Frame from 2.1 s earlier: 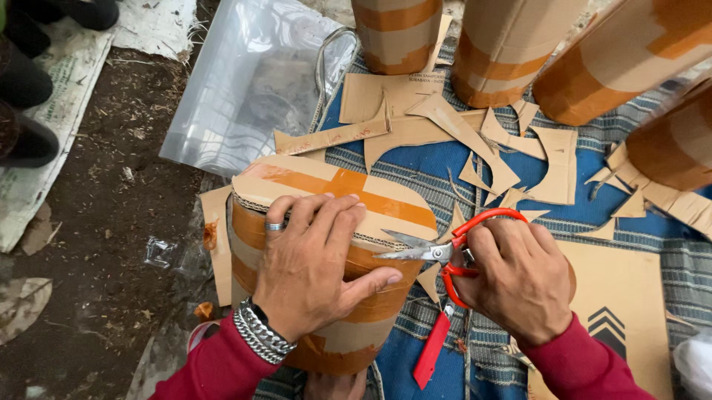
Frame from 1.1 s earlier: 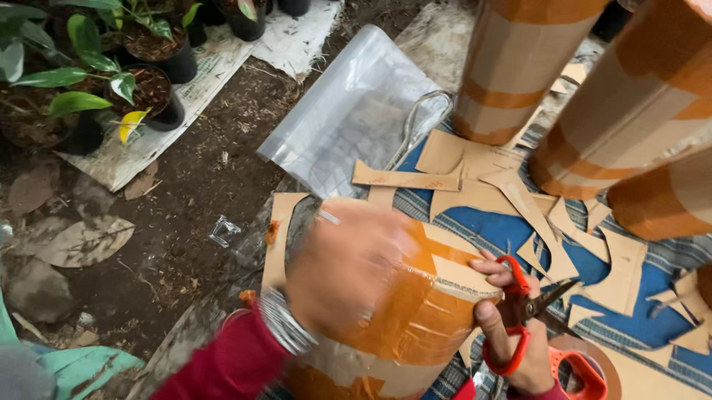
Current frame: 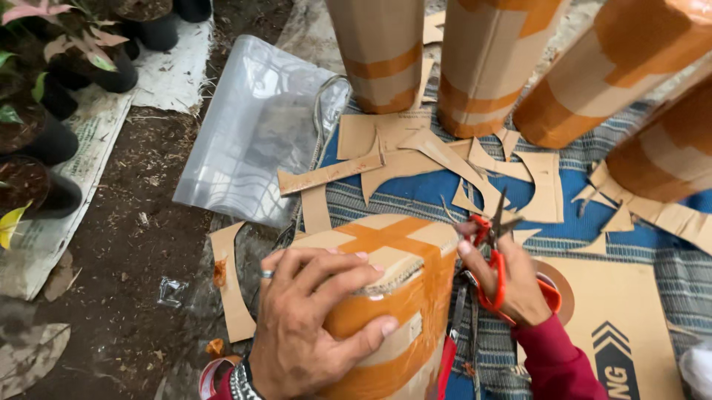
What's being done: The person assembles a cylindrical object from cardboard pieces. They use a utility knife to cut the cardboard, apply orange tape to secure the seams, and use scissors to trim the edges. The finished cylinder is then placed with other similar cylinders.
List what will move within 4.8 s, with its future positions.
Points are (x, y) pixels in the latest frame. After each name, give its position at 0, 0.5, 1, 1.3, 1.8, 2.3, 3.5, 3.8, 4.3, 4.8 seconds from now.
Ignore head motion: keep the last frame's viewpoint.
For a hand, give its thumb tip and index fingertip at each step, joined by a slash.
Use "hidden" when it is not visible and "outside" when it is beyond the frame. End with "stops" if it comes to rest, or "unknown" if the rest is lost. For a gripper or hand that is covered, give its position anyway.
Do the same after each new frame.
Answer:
oval cardboard cylinder with orange tape cross: (378, 306) (381, 308) (399, 310) (399, 310) (406, 311) (410, 313) (404, 306) (397, 304) (392, 307) (391, 306)
red-handled scissors: (492, 239) (504, 265) (506, 289) (506, 300) (506, 300) (486, 275) (493, 271) (502, 268) (499, 274) (558, 244)
left hand: (391, 325)/(372, 274) (380, 282)/(377, 244) (405, 306)/(415, 256) (415, 303)/(420, 255) (416, 305)/(434, 266) (418, 306)/(434, 263) (435, 308)/(425, 260) (435, 307)/(412, 255) (440, 321)/(404, 273) (430, 318)/(391, 239)
right hand: (460, 246)/(465, 232) (456, 265)/(470, 226) (448, 293)/(457, 243) (449, 294)/(457, 255) (456, 304)/(464, 264) (478, 259)/(503, 251) (518, 265)/(524, 248) (526, 259)/(542, 250) (520, 264)/(532, 252) (538, 232)/(564, 235)

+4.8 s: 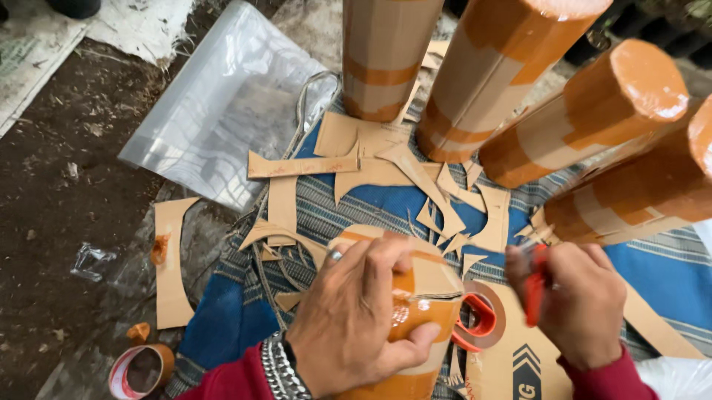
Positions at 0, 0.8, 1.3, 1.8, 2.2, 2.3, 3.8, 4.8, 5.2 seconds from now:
oval cardboard cylinder with orange tape cross: (395, 311) (411, 312) (410, 291) (408, 285) (408, 285) (414, 288) (418, 290) (419, 294) (424, 295)
red-handled scissors: (532, 272) (522, 296) (542, 302) (523, 302) (519, 288) (518, 292) (544, 322) (547, 301) (554, 311)
left hand: (429, 328)/(409, 245) (361, 311)/(372, 262) (399, 332)/(370, 246) (415, 323)/(392, 250) (449, 325)/(420, 245) (459, 335)/(432, 250) (469, 369)/(441, 256) (437, 339)/(430, 259) (435, 340)/(427, 261)
right hand: (516, 259)/(538, 265) (469, 300)/(486, 279) (478, 306)/(487, 265) (493, 280)/(523, 270) (524, 305)/(560, 276) (529, 301)/(558, 271) (580, 324)/(603, 325) (580, 290)/(601, 278) (602, 304)/(616, 297)

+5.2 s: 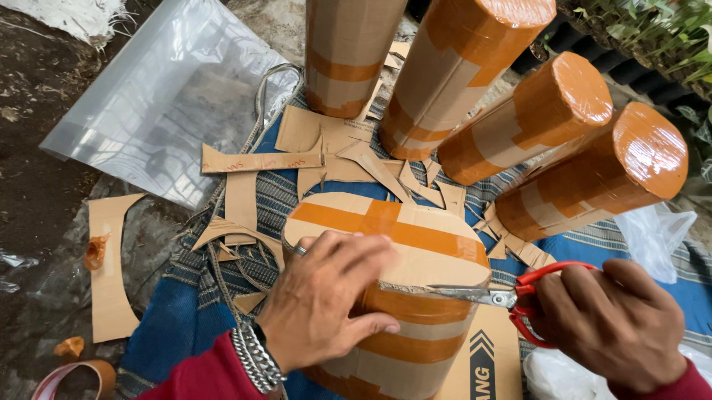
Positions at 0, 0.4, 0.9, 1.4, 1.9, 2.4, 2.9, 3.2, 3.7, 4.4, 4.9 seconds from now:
oval cardboard cylinder with orange tape cross: (387, 289) (391, 295) (394, 297) (395, 297) (402, 299) (400, 300) (396, 300) (399, 293) (387, 290) (379, 262) (335, 289)
red-handled scissors: (503, 298) (493, 305) (488, 312) (486, 311) (480, 316) (528, 305) (530, 288) (537, 279) (509, 262) (515, 267) (476, 279)
left hand: (398, 332)/(389, 255) (398, 342)/(386, 257) (400, 347)/(389, 258) (402, 346)/(388, 258) (410, 353)/(402, 262) (408, 354)/(397, 264) (338, 241)/(355, 237) (303, 224)/(324, 203) (353, 306)/(287, 220) (328, 343)/(268, 207) (270, 355)/(243, 225)
right hand: (542, 289)/(553, 282) (532, 303)/(541, 276) (527, 305)/(539, 302) (518, 303)/(543, 303) (520, 314)/(538, 311) (542, 314)/(554, 311) (499, 292)/(504, 268) (509, 278)/(506, 259) (489, 262)/(469, 248) (477, 278)/(470, 233) (441, 293)/(432, 243)

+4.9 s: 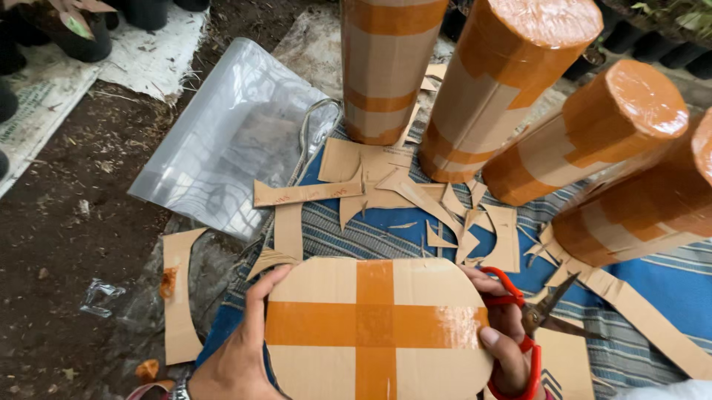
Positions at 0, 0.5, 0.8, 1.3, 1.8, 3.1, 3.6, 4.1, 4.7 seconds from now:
oval cardboard cylinder with orange tape cross: (376, 328) (352, 329) (304, 345) (332, 348) (344, 330) (339, 316) (330, 330) (311, 335) (336, 339)
red-handled scissors: (531, 319) (513, 367) outside outside hidden outside outside (437, 340) (467, 374)
left hand: (312, 398)/(286, 263) (270, 370)/(271, 249) (243, 342)/(233, 267) (350, 379)/(364, 357) (382, 399)/(386, 346) (385, 394)/(376, 323) (349, 321)/(358, 303) (248, 311)/(232, 270) (295, 285)/(282, 243)
right hand: (491, 334)/(478, 277) (480, 384)/(461, 336) outside outside outside outside outside/(422, 365) (406, 342)/(402, 310) (425, 353)/(406, 335)

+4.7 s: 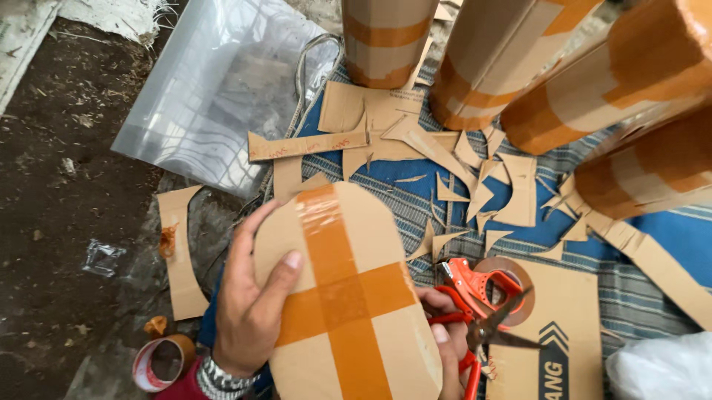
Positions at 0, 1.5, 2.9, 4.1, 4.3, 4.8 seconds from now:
oval cardboard cylinder with orange tape cross: (343, 302) (394, 306) (428, 332) (403, 330) (412, 331) (410, 329)
red-handled scissors: (478, 331) (520, 370) (549, 358) outside outside outside
left hand: (293, 254)/(277, 206) (343, 328)/(350, 295) (347, 340)/(356, 309) (329, 344)/(334, 326) (344, 355)/(350, 336) (365, 377)/(372, 363)
right hand: (435, 310)/(416, 293) (474, 339)/(473, 296) (520, 389)/(478, 314) outside outside outside

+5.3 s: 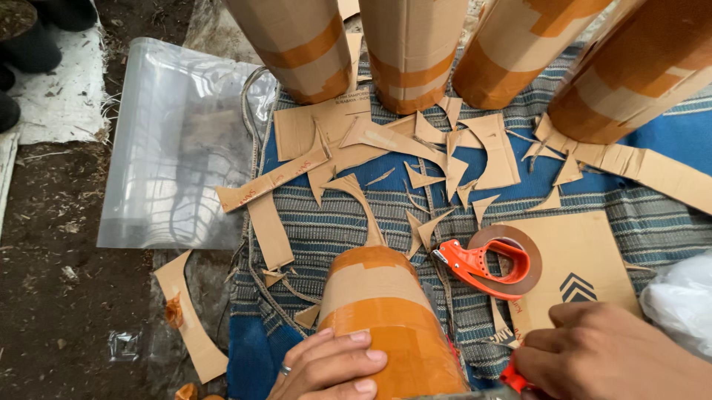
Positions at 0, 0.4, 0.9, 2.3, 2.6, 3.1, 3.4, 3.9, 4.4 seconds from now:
oval cardboard cylinder with orange tape cross: (384, 333) (384, 334) (322, 324) (313, 286) (316, 285) (308, 288) stops
red-handled scissors: (503, 389) (509, 323) (510, 309) hidden hidden hidden hidden hidden hidden
orange tape dispenser with brown tape roll: (493, 263) (493, 263) (493, 263) (493, 263) (483, 256) (487, 256) (524, 259) (540, 266) (521, 287)
left hand: (360, 396)/(362, 378) (366, 387)/(345, 352) (284, 299)/(276, 248) (278, 279)/(247, 224) (264, 287)/(245, 240) (184, 340)/(151, 297) outside outside outside
right hand: (535, 390)/(554, 373) (504, 352)/(505, 310) (525, 339)/(541, 313) (425, 253)/(423, 215) (455, 288)/(483, 231) (483, 267)/(497, 225) (534, 276)/(536, 226) (564, 291)/(539, 258) (547, 316)/(516, 272)

